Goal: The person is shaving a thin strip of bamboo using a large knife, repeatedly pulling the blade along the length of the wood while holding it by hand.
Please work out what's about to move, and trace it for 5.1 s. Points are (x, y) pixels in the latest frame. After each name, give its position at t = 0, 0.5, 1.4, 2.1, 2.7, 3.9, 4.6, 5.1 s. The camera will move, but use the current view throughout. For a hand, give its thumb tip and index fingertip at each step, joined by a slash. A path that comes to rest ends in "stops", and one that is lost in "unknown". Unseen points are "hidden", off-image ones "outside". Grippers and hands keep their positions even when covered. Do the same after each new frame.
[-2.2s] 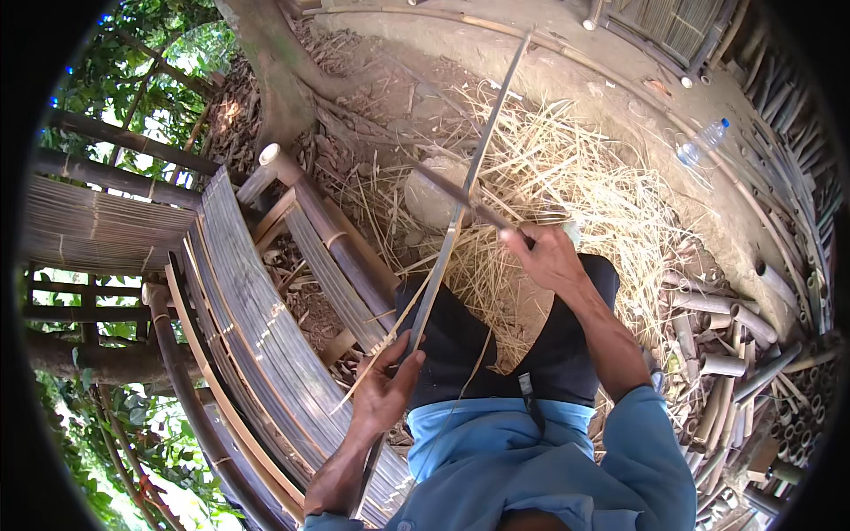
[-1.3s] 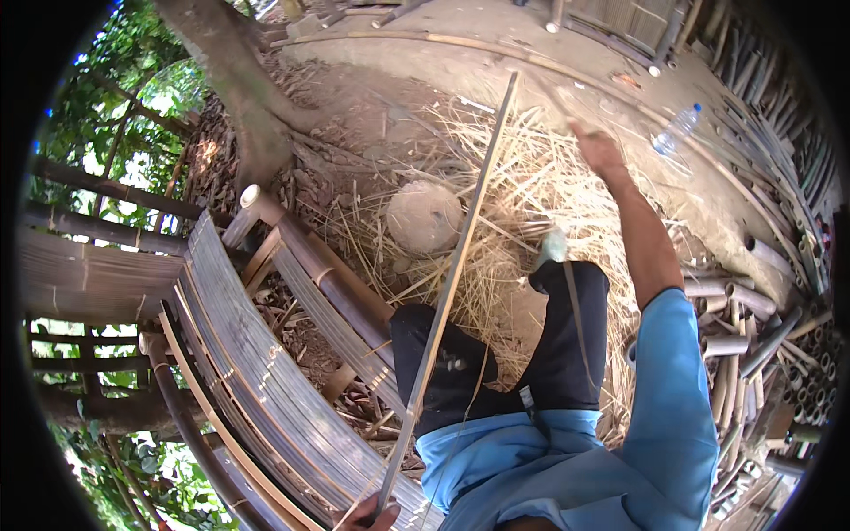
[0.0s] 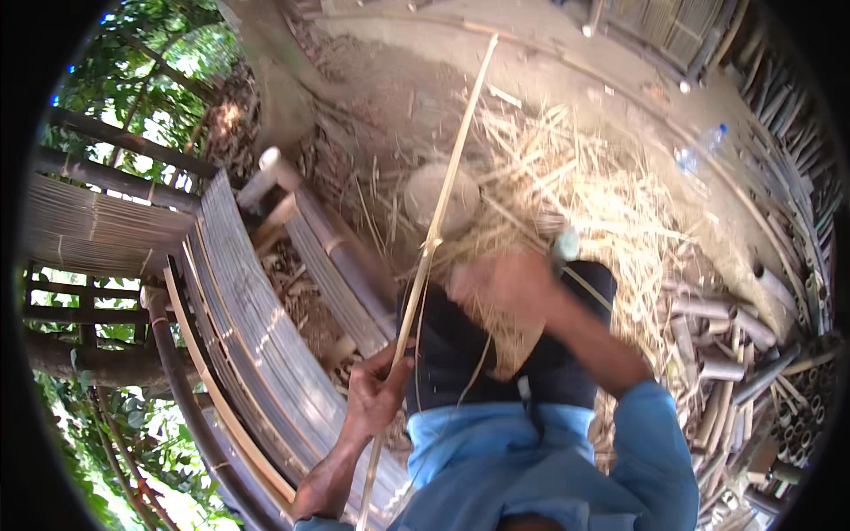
large knife with black handle: hidden (570, 120) (480, 219) (464, 270) (570, 99) (524, 204) (479, 198) (451, 259)
thin bamboo strip: (425, 265) (483, 293) (456, 254) (443, 258) (455, 291) (438, 232) (409, 307) (358, 291)
left hand: (410, 354)/(415, 340) (398, 452)/(405, 448) (436, 311)/(453, 304) (406, 363)/(421, 361) (389, 435)/(392, 416) (375, 371)/(381, 366) (325, 394)/(338, 374) (171, 373)/(212, 364)
right hand: (461, 284)/(487, 267) (583, 145)/(595, 167) (495, 267)/(520, 265) (487, 287)/(517, 274) (585, 135)/(595, 166) (508, 196)/(512, 208) (458, 223)/(459, 237) (482, 290)/(480, 269)

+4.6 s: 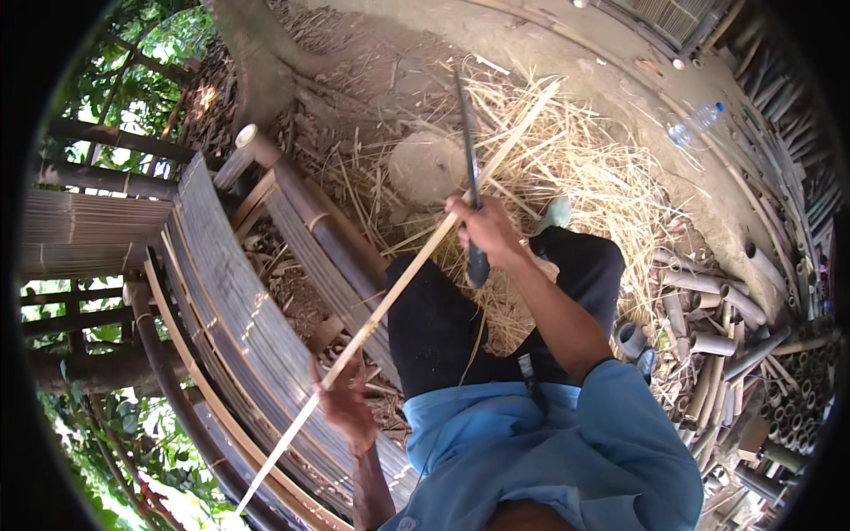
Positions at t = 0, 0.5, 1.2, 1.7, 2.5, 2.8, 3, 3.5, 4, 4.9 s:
large knife with black handle: (471, 173) (441, 236) (467, 192) (439, 164) (461, 194) (436, 170) (453, 179) (449, 178) (466, 178) (499, 121)
thin bamboo strip: (398, 288) (345, 275) (392, 216) (415, 216) (418, 212) (419, 214) (421, 212) (418, 213) (386, 213) (327, 329)
left hand: (314, 384)/(327, 361) (148, 385)/(191, 369) (279, 201)/(306, 202) (345, 148)/(355, 159) (338, 148)/(353, 157) (339, 152)/(353, 161) (338, 146)/(354, 156) (329, 149)/(345, 158) (249, 166)/(276, 164) (237, 414)/(243, 426)
right hand: (450, 199)/(450, 213) (475, 268)/(472, 247) (480, 217)/(481, 199) (459, 192)/(469, 187) (455, 202)/(464, 197) (457, 201)/(467, 193) (462, 206)/(471, 199) (464, 212)/(472, 206) (465, 208)/(475, 207) (462, 183)/(479, 173)

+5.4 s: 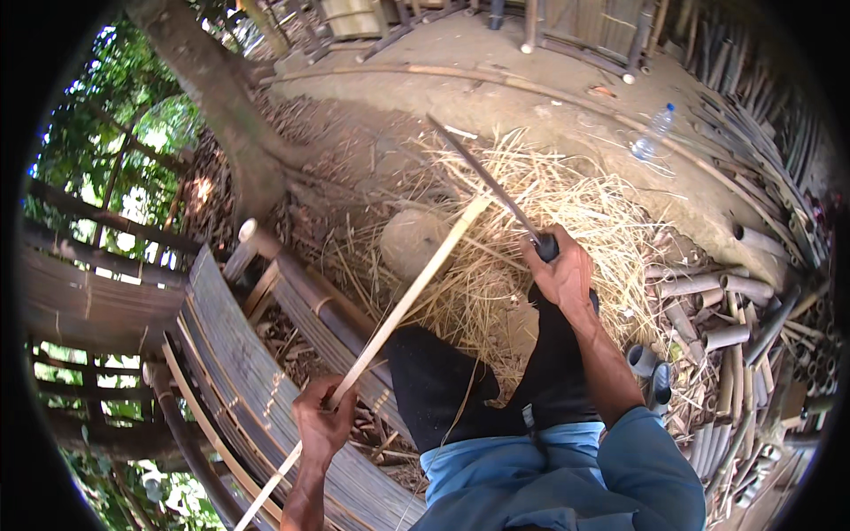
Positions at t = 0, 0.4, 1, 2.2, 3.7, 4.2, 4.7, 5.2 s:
large knife with black handle: (499, 191) (488, 265) (533, 201) (494, 197) (456, 271) (453, 276) (410, 265) (440, 232)
thin bamboo strip: (379, 339) (392, 325) (396, 369) (325, 435) (347, 433) (338, 426) (332, 430) (411, 381)
left hand: (351, 391)/(342, 384) (373, 366)/(366, 357) (393, 380)/(391, 380) (325, 474)/(305, 452) (355, 443)/(360, 444) (345, 431)/(353, 434) (365, 484)/(366, 479) (405, 505)/(405, 500)
right hand: (522, 246)/(542, 237) (519, 282)/(539, 272) (504, 237)/(503, 225) (472, 213)/(475, 212) (454, 297)/(460, 300) (451, 301)/(459, 302) (412, 292)/(417, 296) (434, 240)/(431, 255)

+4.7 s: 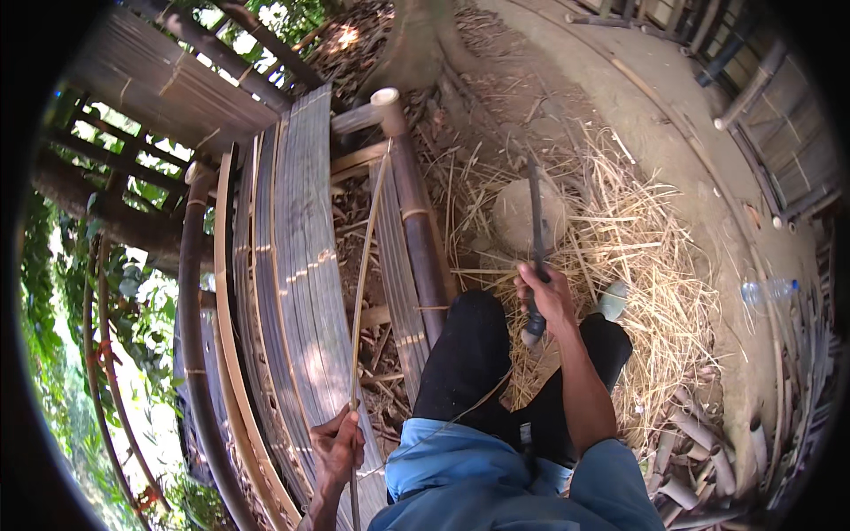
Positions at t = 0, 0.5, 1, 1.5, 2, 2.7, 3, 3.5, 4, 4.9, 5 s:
large knife with black handle: (538, 242) (578, 232) (594, 263) (574, 288) (599, 278) (605, 266) (600, 273) (610, 276) (614, 263) (641, 242) (632, 244)
thin bamboo strip: (356, 339) (460, 340) (475, 359) (473, 363) (471, 364) (470, 364) (469, 364) (468, 365) (467, 363) (437, 350) (403, 334)
left hand: (353, 411)/(353, 402) (370, 449)/(372, 443) (366, 463)/(366, 456) stops
right hand: (523, 267)/(522, 273) (569, 235)/(555, 243) (592, 264)/(570, 277) (554, 302)/(555, 309) (577, 282)/(572, 286) (592, 259)/(583, 266) (582, 266)/(576, 270) (593, 272)/(581, 280) (591, 260)/(588, 266) (614, 238)/(611, 245) (609, 242)/(605, 251)

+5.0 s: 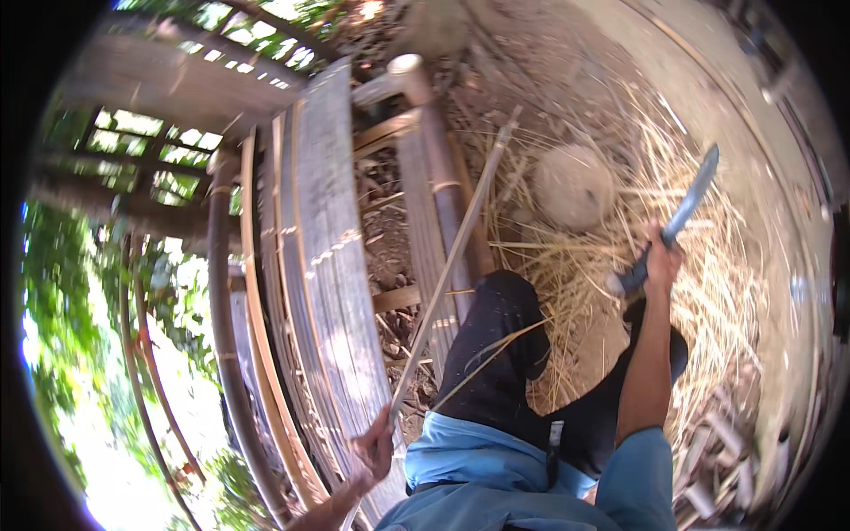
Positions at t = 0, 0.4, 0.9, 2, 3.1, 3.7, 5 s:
large knife with black handle: (677, 222) (659, 221) (654, 220) (436, 256) (721, 154) (533, 204) (825, 287)
thin bamboo strip: (428, 323) (380, 328) (382, 329) (365, 330) (411, 335) (421, 327) hidden
thin bamboo strip: hidden hidden hidden hidden hidden (385, 330) (310, 267)
left hand: (387, 428)/(385, 406) (382, 366)/(376, 355) (385, 357)/(379, 346) (364, 352)/(362, 335) (438, 376)/(402, 348) (410, 353)/(397, 349) (310, 335)/(302, 323)
right hand: (652, 219)/(649, 229) (634, 230)/(634, 243) (628, 231)/(628, 241) (462, 280)/(474, 274) (705, 157)/(706, 149) (519, 262)/(529, 230) (800, 277)/(810, 268)

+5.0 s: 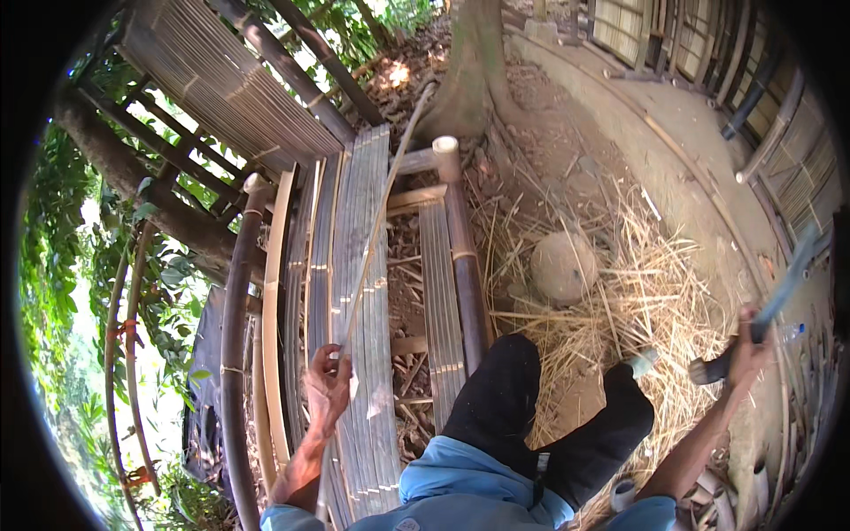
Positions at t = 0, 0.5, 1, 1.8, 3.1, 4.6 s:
large knife with black handle: (768, 312) (668, 298) (570, 350) (563, 348) (544, 315) (494, 301)
thin bamboo strip: (356, 299) outside (490, 278) (515, 304) (494, 309) (491, 301)
left hand: (346, 357)/(337, 347) outside unknown
right hand: (743, 310)/(754, 304) (645, 336)/(660, 307) (562, 373)/(579, 344) (556, 352)/(572, 342) (557, 357)/(567, 347) (522, 350)/(531, 347)

